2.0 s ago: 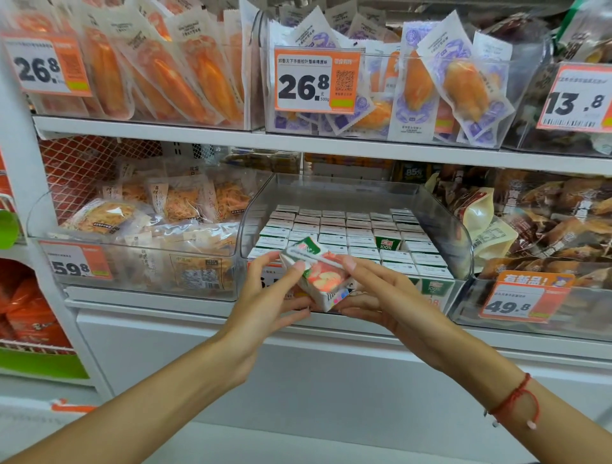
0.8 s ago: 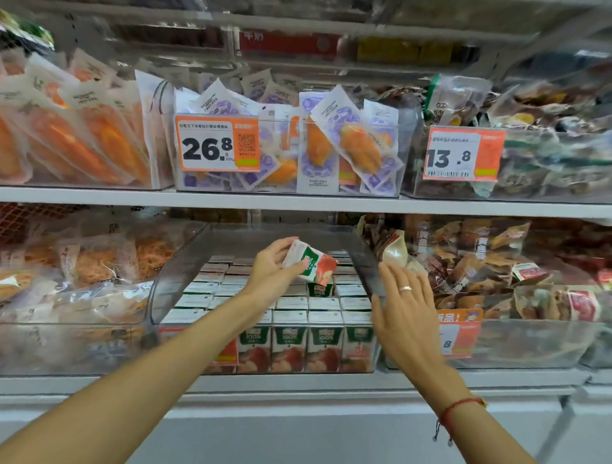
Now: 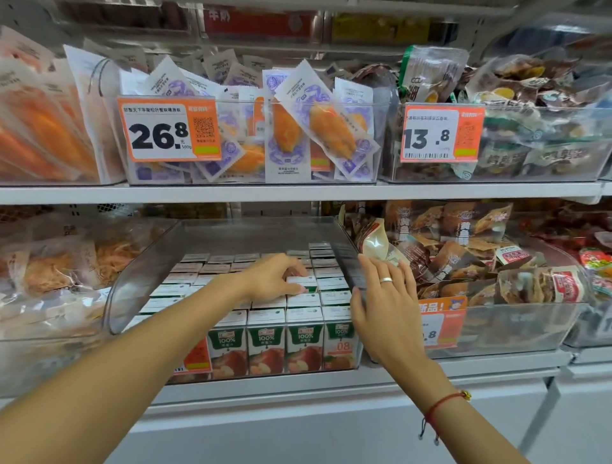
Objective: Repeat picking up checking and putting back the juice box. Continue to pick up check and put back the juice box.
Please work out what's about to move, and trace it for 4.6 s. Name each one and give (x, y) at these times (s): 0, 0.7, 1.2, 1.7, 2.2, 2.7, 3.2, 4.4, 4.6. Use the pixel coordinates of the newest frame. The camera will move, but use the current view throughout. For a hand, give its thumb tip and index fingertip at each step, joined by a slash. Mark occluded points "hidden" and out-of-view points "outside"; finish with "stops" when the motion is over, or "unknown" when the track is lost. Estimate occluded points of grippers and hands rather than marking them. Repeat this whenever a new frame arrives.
green and white apple juice box: (298, 277) (300, 275) (300, 270) (256, 263) (182, 385) (188, 390) (176, 370) (172, 360) (179, 348)
left hand: (305, 288)/(307, 274) (297, 277)/(297, 268) (301, 267)/(294, 260) (231, 240)/(235, 243) (159, 335)/(188, 340) (174, 360)/(194, 357) (163, 345)/(188, 345) (166, 337)/(193, 333) (163, 331)/(189, 330)
right hand: (359, 291)/(364, 260) (356, 290)/(362, 262) (360, 288)/(363, 262) (356, 297)/(361, 258) (190, 335)/(176, 362) (203, 344)/(192, 365) (185, 391)/(193, 360) (173, 405)/(188, 370) (180, 383)/(198, 347)

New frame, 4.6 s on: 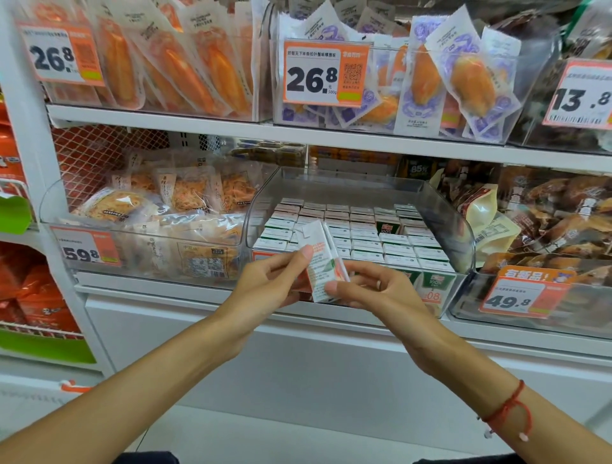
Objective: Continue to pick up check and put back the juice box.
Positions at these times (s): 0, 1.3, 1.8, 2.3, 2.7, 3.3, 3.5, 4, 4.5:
green and white apple juice box: (323, 261) (322, 286) (339, 276) (326, 271) (333, 288) (323, 277) (334, 265) (346, 259) (346, 238)
left hand: (309, 246)/(319, 252) (331, 281)/(323, 259) (350, 303)/(339, 247) (315, 252)/(307, 240) (316, 258)/(323, 266) (322, 266)/(314, 250) (332, 262)/(317, 225) (319, 253)/(332, 255) (323, 236)/(317, 233)
right hand: (323, 287)/(328, 266) (335, 294)/(327, 274) (354, 271)/(347, 279) (340, 291)/(328, 248) (350, 276)/(340, 265) (346, 289)/(334, 269) (335, 297)/(330, 267) (341, 294)/(353, 245) (386, 273)/(390, 231)

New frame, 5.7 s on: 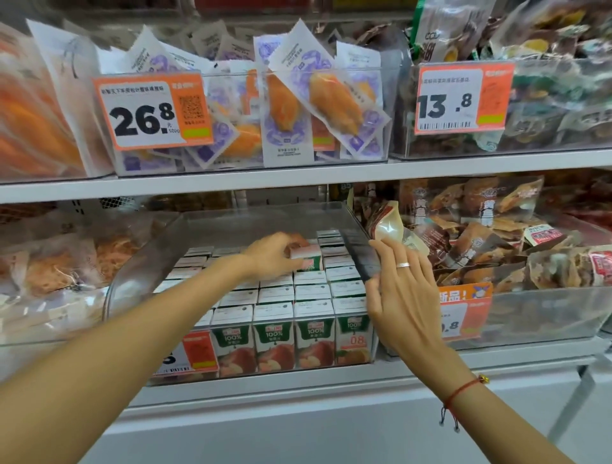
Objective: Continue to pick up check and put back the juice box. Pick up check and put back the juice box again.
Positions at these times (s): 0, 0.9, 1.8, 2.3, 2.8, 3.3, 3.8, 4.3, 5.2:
green and white apple juice box: hidden (306, 253) (233, 332) (206, 401) (213, 376) (190, 387) (190, 365) (202, 357) (204, 355)
left hand: (310, 262)/(309, 246) (306, 258)/(304, 249) (213, 286)/(223, 287) (188, 380)/(204, 341) (194, 367)/(211, 353) (195, 361)/(202, 354) (176, 343)/(204, 339) (177, 342)/(191, 346) (190, 381)/(189, 317)
right hand: (378, 272)/(377, 245) (376, 273)/(373, 248) (289, 299)/(300, 262) (209, 389)/(205, 367) (223, 361)/(216, 363) (176, 429)/(199, 380) (192, 382)/(182, 375) (197, 377)/(215, 348) (217, 381)/(212, 322)

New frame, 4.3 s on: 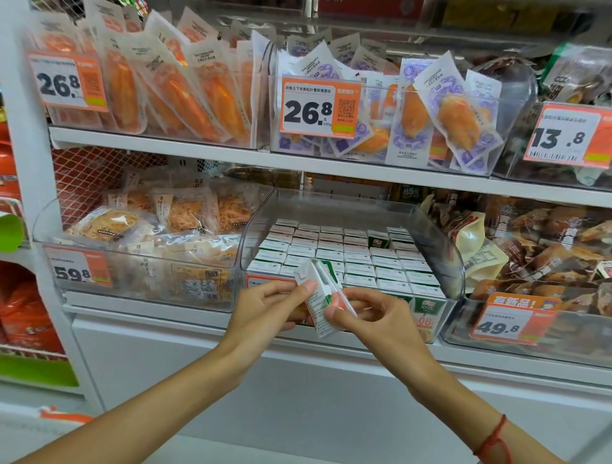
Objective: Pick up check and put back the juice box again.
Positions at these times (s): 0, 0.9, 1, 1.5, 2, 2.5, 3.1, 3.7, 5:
green and white apple juice box: (324, 298) (343, 292) (344, 291) (332, 307) (321, 318) (324, 288) (316, 306) (351, 296) (382, 242)
left hand: (312, 282)/(311, 290) (329, 308)/(335, 264) (332, 306)/(337, 265) (313, 283)/(311, 269) (306, 306)/(310, 315) (306, 280)/(295, 263) (307, 309)/(300, 276) (334, 301)/(323, 273) (382, 246)/(384, 231)
right hand: (324, 310)/(332, 294) (354, 310)/(351, 271) (356, 308)/(353, 270) (357, 306)/(342, 269) (343, 304)/(325, 315) (343, 304)/(330, 294) (319, 349)/(326, 278) (379, 268)/(356, 277) (456, 254)/(448, 247)

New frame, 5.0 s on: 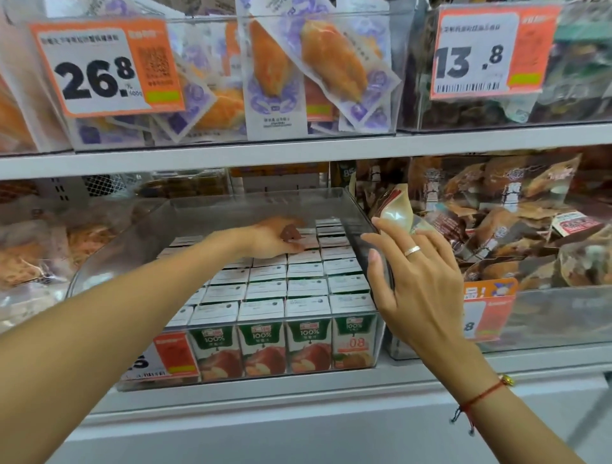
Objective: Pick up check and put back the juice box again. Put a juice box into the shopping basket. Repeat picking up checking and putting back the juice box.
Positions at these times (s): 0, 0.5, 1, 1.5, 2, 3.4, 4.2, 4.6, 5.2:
juice box with orange 08 print: hidden (303, 233) (298, 219) (210, 324) (114, 458) outside outside hidden hidden
left hand: (304, 247)/(308, 226) (300, 235)/(304, 225) (298, 218)/(300, 204) (217, 269)/(240, 266) (168, 349)/(200, 324) outside outside outside (318, 286)/(325, 273)
right hand: (375, 246)/(371, 236) (378, 247)/(371, 240) (381, 246)/(370, 242) (328, 263)/(330, 244) (216, 385)/(214, 355) outside outside (155, 429)/(151, 424) (383, 276)/(389, 242)

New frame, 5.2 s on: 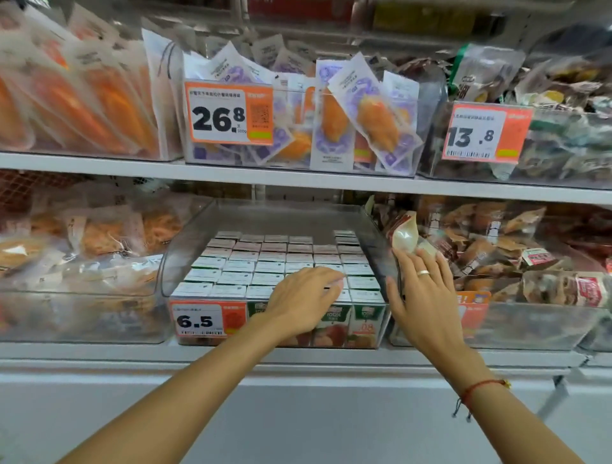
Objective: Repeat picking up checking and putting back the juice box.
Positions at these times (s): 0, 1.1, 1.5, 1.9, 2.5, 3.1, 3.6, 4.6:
juice box with orange 08 print: (366, 320) (378, 298) (363, 257) (303, 332) (290, 336) (266, 323) (260, 322) (281, 314)
left hand: (343, 282)/(346, 272) (372, 281)/(364, 269) (340, 228)/(339, 231) (289, 283)/(310, 305) (294, 299)/(310, 307) (275, 288)/(290, 301) (294, 308)/(291, 299) (279, 295)/(295, 300)
right hand: (392, 279)/(398, 254) (391, 276)/(396, 253) (395, 257)/(383, 248) (316, 313)/(304, 321) (318, 299)/(306, 327) (291, 329)/(290, 304) (278, 340)/(291, 293) (312, 306)/(308, 299)

